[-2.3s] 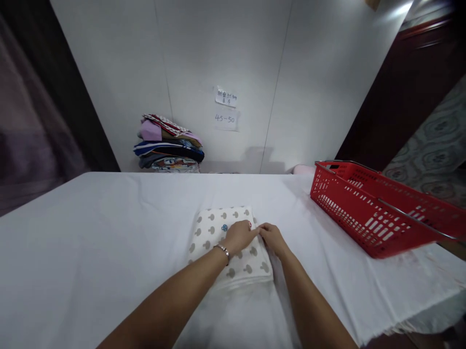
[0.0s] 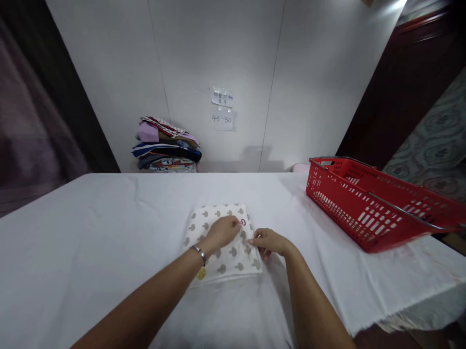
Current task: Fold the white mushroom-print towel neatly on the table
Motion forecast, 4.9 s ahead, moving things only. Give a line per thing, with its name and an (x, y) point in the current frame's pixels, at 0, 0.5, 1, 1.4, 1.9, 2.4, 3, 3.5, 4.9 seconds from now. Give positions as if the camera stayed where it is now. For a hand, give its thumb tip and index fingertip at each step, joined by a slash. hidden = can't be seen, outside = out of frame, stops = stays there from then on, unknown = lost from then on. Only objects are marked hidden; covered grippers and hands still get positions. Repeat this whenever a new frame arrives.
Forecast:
white mushroom-print towel: (223, 240) (225, 244) (222, 245) (220, 243) (219, 244) (220, 245) (221, 246) (222, 245) (209, 242)
left hand: (239, 227)/(239, 229) (246, 207)/(240, 205) (245, 206)/(238, 207) (242, 204)/(239, 198) (234, 229)/(237, 214) (216, 220)/(212, 209) (205, 216)/(195, 210) (205, 217)/(208, 220) (175, 276)/(186, 261)
right hand: (249, 242)/(254, 244) (249, 245)/(251, 238) (252, 244)/(247, 244) (254, 247)/(247, 241) (219, 228)/(226, 211) (220, 231)/(229, 216) (230, 217)/(235, 206) (238, 218)/(248, 212) (244, 260)/(245, 247)

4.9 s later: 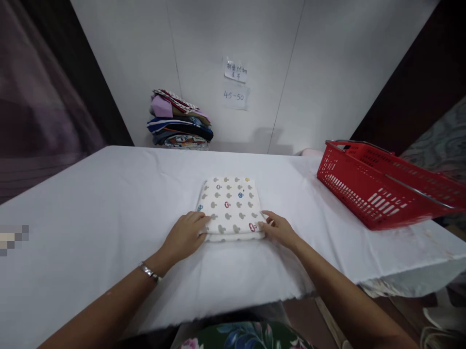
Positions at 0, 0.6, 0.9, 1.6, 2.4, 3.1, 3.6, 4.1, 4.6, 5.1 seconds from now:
left hand: (204, 231)/(212, 221) (194, 236)/(201, 230) (198, 226)/(205, 221) (226, 221)/(226, 207) (258, 201)/(252, 204) (255, 202)/(255, 207) (254, 199)/(253, 205) unknown
right hand: (261, 224)/(261, 215) (256, 230)/(255, 224) (254, 221)/(252, 218) (232, 196)/(238, 186) (258, 203)/(259, 206) (258, 204)/(259, 206) (260, 204)/(259, 206) (259, 206)/(258, 207) (255, 206)/(259, 207) (246, 192)/(246, 183)

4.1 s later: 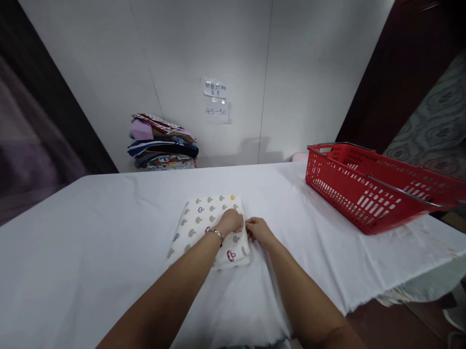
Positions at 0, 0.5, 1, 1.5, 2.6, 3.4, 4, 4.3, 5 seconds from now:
white mushroom-print towel: (209, 231) (210, 232) (209, 234) (210, 237) (212, 237) (214, 241) (212, 241) (208, 242) (213, 241)
right hand: (246, 225)/(244, 226) (240, 226)/(244, 226) (227, 213)/(227, 203) (209, 214)/(211, 204) (218, 214)/(222, 203) (250, 239)/(249, 223) (256, 261)/(243, 249) (241, 255)/(231, 239) (224, 250)/(223, 231)

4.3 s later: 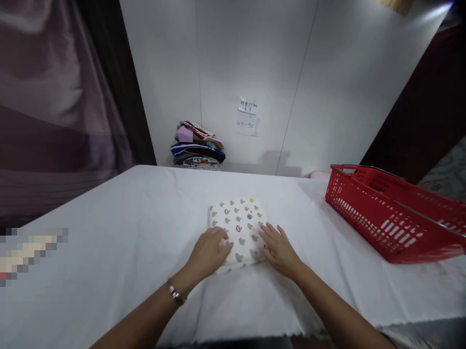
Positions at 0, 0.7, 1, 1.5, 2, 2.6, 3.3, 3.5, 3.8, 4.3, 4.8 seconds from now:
white mushroom-print towel: (237, 231) (237, 234) (240, 234) (238, 234) (229, 230) stops
left hand: (230, 243)/(229, 240) (235, 214)/(228, 205) (233, 213)/(227, 205) (217, 212)/(211, 202) (253, 220)/(250, 224) (254, 223)/(254, 227) (254, 223)/(254, 227) unknown
right hand: (264, 249)/(256, 233) (247, 243)/(246, 227) (260, 224)/(261, 215) (260, 226)/(258, 227) (260, 223)/(261, 227) (259, 225)/(260, 228) (260, 227)/(261, 229) (260, 227)/(261, 230) (261, 229)/(261, 231) (248, 215)/(247, 207) (238, 213)/(241, 204)

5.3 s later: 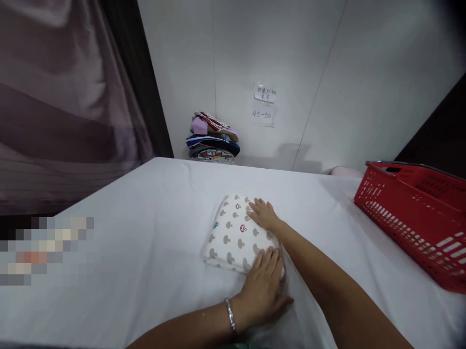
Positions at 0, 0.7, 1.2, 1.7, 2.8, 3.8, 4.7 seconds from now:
white mushroom-print towel: (242, 233) (245, 232) (245, 237) (246, 238) (246, 239) (244, 236) (250, 164)
left hand: (291, 298)/(286, 258) (210, 260)/(218, 242) (210, 266)/(216, 246) (232, 264)/(238, 241) (242, 219)/(236, 208) (232, 195)/(235, 199) (221, 178)/(231, 161)
right hand: (248, 213)/(249, 204) (264, 277)/(251, 254) (280, 271)/(257, 256) (283, 274)/(258, 259) (255, 221)/(257, 210) (270, 200)/(269, 198) (284, 184)/(280, 162)

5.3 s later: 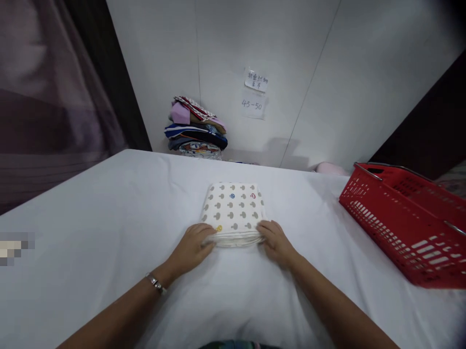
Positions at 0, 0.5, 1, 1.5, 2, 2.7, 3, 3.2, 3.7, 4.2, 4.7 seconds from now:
left hand: (212, 244)/(218, 234) (262, 226)/(257, 230) (268, 228)/(256, 226) (261, 220)/(258, 225) (264, 225)/(262, 228) (253, 205)/(262, 204) (253, 206)/(260, 205) (253, 203)/(257, 203) (257, 200)/(261, 202) (256, 197)/(260, 190) (259, 197)/(257, 190)
right hand: (268, 243)/(257, 228) (272, 224)/(270, 231) (270, 228)/(270, 233) (268, 231)/(270, 234) (269, 232)/(269, 233) (266, 230)/(269, 235) (266, 230)/(269, 235) (266, 230)/(269, 235) (265, 230)/(269, 235) (265, 229)/(268, 235) (266, 230)/(264, 228)

